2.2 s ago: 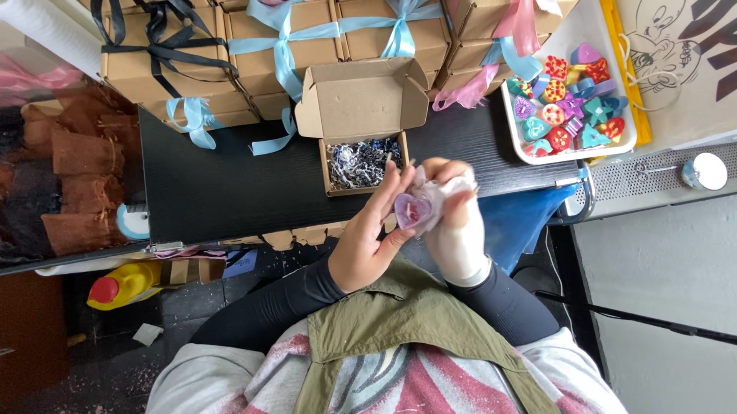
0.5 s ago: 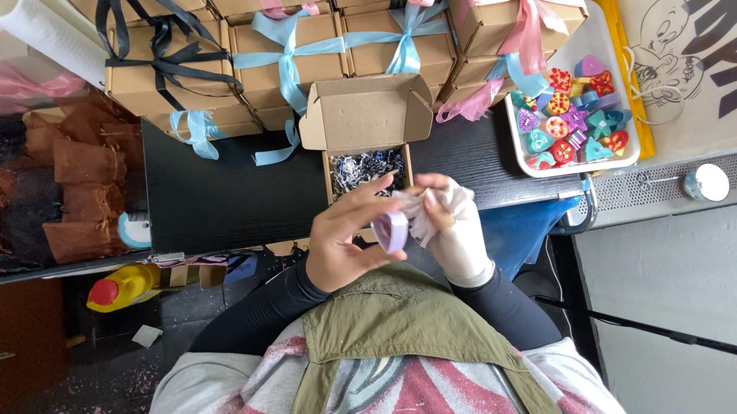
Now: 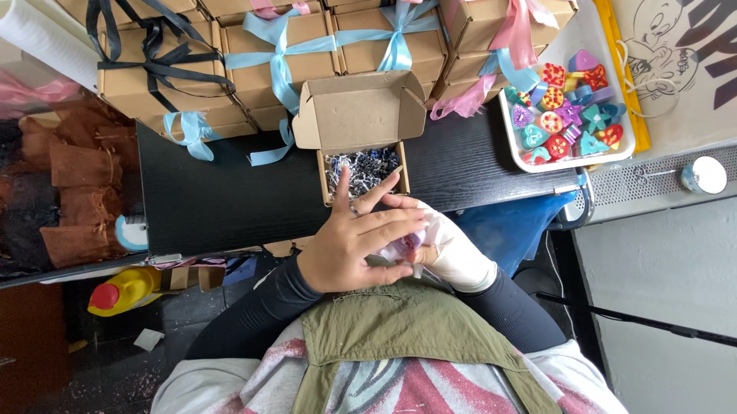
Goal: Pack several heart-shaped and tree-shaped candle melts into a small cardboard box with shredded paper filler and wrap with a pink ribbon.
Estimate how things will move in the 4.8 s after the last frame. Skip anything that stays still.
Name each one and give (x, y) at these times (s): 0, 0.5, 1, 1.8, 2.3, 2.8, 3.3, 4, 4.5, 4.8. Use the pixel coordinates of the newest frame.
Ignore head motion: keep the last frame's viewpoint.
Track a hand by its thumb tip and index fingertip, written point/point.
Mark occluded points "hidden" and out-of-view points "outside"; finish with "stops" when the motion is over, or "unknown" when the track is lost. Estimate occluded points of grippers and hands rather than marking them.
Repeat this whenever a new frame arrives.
purple heart candle melt: (404, 245) (352, 228) (278, 191) stops
colorful tree candle melt: (516, 97) (516, 97) (494, 130) (464, 175) (397, 226) (377, 201) (374, 212) (397, 240) (401, 237) (344, 198)
white wiping tissue: (412, 236) (432, 245) (534, 84) (510, 183) (463, 214) (406, 211) (429, 245) (418, 222) (421, 242) (451, 241)
left hand: (410, 263)/(420, 228) (372, 260)/(359, 213) (294, 202)/(273, 180) (335, 211)/(327, 183) (387, 245)/(411, 200) (382, 220)/(366, 180) (394, 233)/(369, 178) (407, 258)/(392, 218) (404, 259)/(401, 218) (361, 218)/(331, 175)
right hand: (413, 253)/(386, 197) (419, 276)/(410, 263) (513, 91)/(535, 68) (485, 190)/(472, 160) (421, 231)/(418, 184) (387, 223)/(405, 157) (389, 225)/(392, 212) (427, 248)/(394, 176) (405, 256)/(380, 208) (454, 292)/(424, 247)

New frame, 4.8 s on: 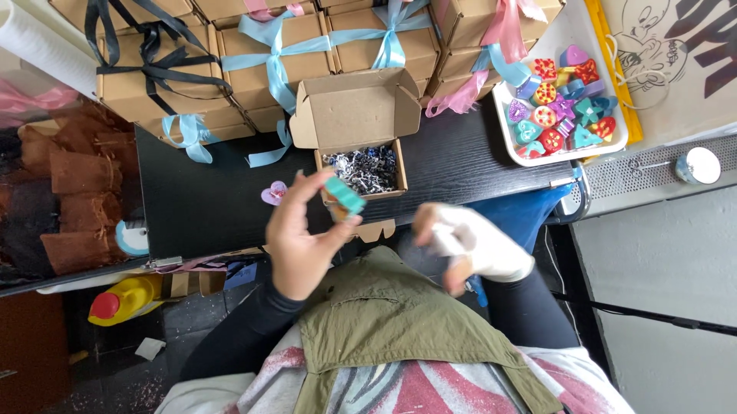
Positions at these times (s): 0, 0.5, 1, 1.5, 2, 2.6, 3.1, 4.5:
colorful tree candle melt: (342, 199) (229, 196) (228, 189) stops
teal heart candle melt: (527, 131) (527, 131) (545, 112) (394, 212) (381, 238) (372, 234) (387, 258) (259, 237)
white wiping tissue: (449, 239) (550, 132) (563, 128) (438, 204) (417, 205) (413, 240) (407, 223) (538, 134)
left hand: (359, 219)/(329, 175) (242, 209)/(184, 170) (255, 209)/(195, 162) (386, 240)/(381, 197) (372, 247)/(385, 199) (388, 255)/(377, 197) (392, 281)/(396, 222) (274, 242)/(244, 226)
right hand: (453, 290)/(423, 246) (518, 145)/(539, 116) (529, 139)/(552, 118) (393, 231)/(414, 197) (417, 210)/(431, 177) (389, 236)/(396, 220) (415, 207)/(408, 171) (509, 134)/(555, 114)

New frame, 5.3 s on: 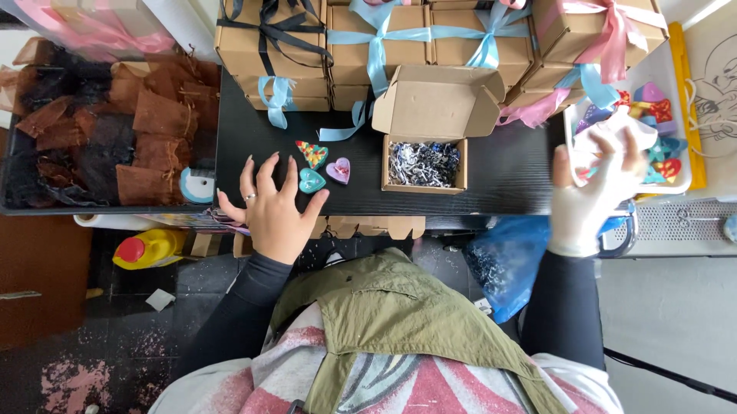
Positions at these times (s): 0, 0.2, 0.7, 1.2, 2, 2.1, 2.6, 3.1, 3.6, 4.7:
black organza drawstring bag: hidden hidden hidden hidden hidden hidden hidden hidden (133, 141) (416, 190)
crumpled black organza bags: hidden hidden hidden (51, 137) (194, 153) (180, 140) (166, 143) (149, 147) (129, 151) (338, 191)
black organza drawstring bag: hidden hidden hidden hidden hidden hidden hidden hidden (152, 97) (170, 116)
left hand: (322, 188)/(293, 167) (270, 180)/(257, 157) (137, 150)/(92, 126) (60, 135)/(54, 130) (199, 154)/(195, 147) (179, 138)/(175, 136) (71, 177)/(28, 152) (81, 171)/(75, 153) (106, 142)/(108, 137) (331, 172)/(342, 160)
right hand: (557, 153)/(588, 140) (507, 160)/(521, 151) (490, 154)/(495, 149) (488, 154)/(491, 152) (484, 156)/(490, 154) (485, 156)/(491, 155) (485, 155)/(491, 155) (486, 155)/(491, 154) (486, 155)/(491, 156) (422, 193)/(431, 191)

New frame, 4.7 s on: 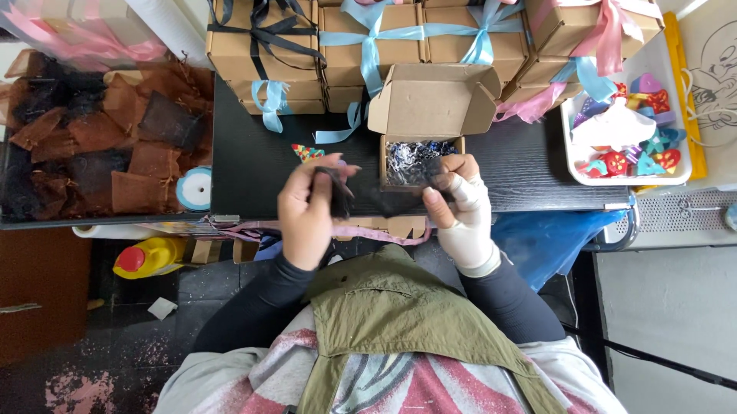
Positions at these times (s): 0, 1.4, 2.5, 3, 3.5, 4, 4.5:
colorful tree candle melt: (306, 153) (306, 153) hidden hidden hidden (305, 141) (401, 185)
black organza drawstring bag: (415, 190) (374, 261) (294, 222) (302, 212) (302, 211) (300, 212) (328, 215)
crumpled black organza bags: (336, 193) (322, 269) hidden hidden hidden hidden hidden
left hand: (329, 175)/(339, 162) (356, 221)/(362, 223) (302, 217)/(277, 215) (311, 211)/(288, 205) (313, 220)/(289, 201) (311, 223)/(290, 204) (336, 206)/(315, 205)
right hand: (421, 192)/(431, 189) (395, 252)/(420, 248) (286, 155)/(309, 144) (300, 129)/(304, 124) (316, 151)/(304, 132) (305, 146)/(315, 121) (431, 152)/(403, 167)

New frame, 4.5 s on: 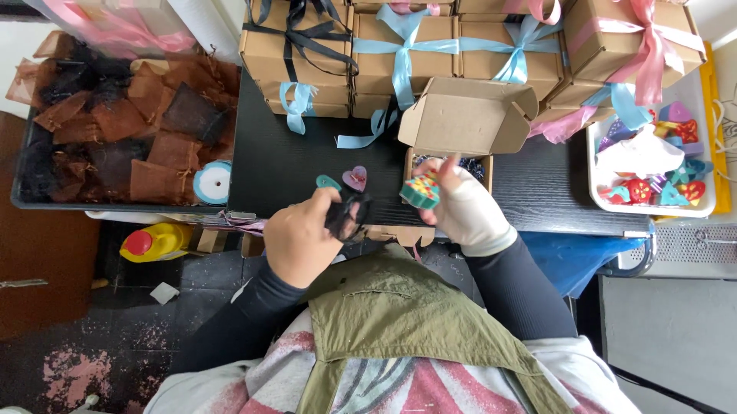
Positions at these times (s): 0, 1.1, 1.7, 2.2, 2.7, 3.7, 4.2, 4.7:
colorful tree candle melt: (420, 191) (419, 227) (408, 231) (421, 250) (429, 256) (412, 253) (405, 257) (410, 263)
black organza drawstring bag: (347, 215) (405, 229) (405, 232) (418, 250) (429, 250) (413, 247) (409, 251) (410, 258)
crumpled black organza bags: hidden hidden hidden hidden (384, 278) (380, 269) (376, 273) (368, 281)
left hand: (356, 206)/(334, 204) (415, 260)/(398, 229) (425, 264)/(412, 225) (424, 286)/(425, 249) (423, 263)/(426, 256) (405, 221)/(396, 231) (396, 241)/(381, 244) (401, 255)/(376, 250)
right hand: (454, 160)/(424, 173) (407, 259)/(417, 216) (411, 278)/(421, 238) (442, 283)/(449, 263) (452, 238)/(456, 236) (427, 251)/(443, 215) (437, 237)/(434, 216) (436, 243)/(435, 238)

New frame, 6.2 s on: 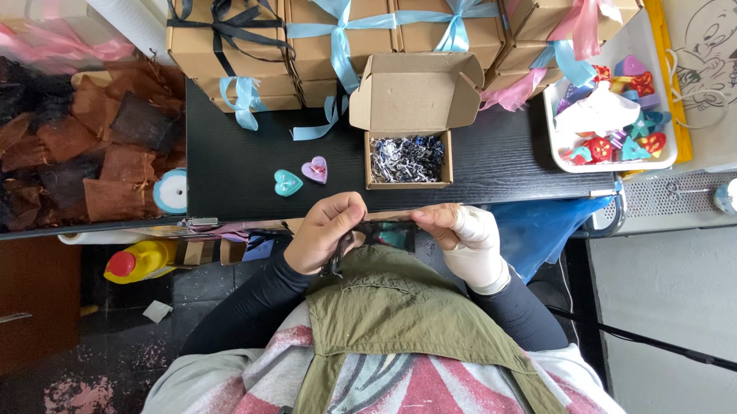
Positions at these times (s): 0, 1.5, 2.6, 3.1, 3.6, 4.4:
colorful tree candle melt: (393, 236) (402, 222) (406, 219) (423, 168) (409, 174) (408, 179)
black organza drawstring bag: (390, 235) (402, 221) (404, 215) (426, 162) (410, 167) (409, 172)
crumpled black organza bags: (337, 255) (330, 252) (370, 269) hidden hidden hidden
left hand: (359, 210)/(358, 227) (355, 205)/(354, 221) (411, 239)/(403, 236) (408, 204)/(390, 175) (386, 192)/(383, 188) (385, 192)/(381, 187)
right hand: (420, 223)/(418, 218) (445, 206)/(444, 201) (472, 179)/(472, 159) (433, 156)/(444, 114) (406, 158)/(416, 137) (409, 164)/(421, 156)

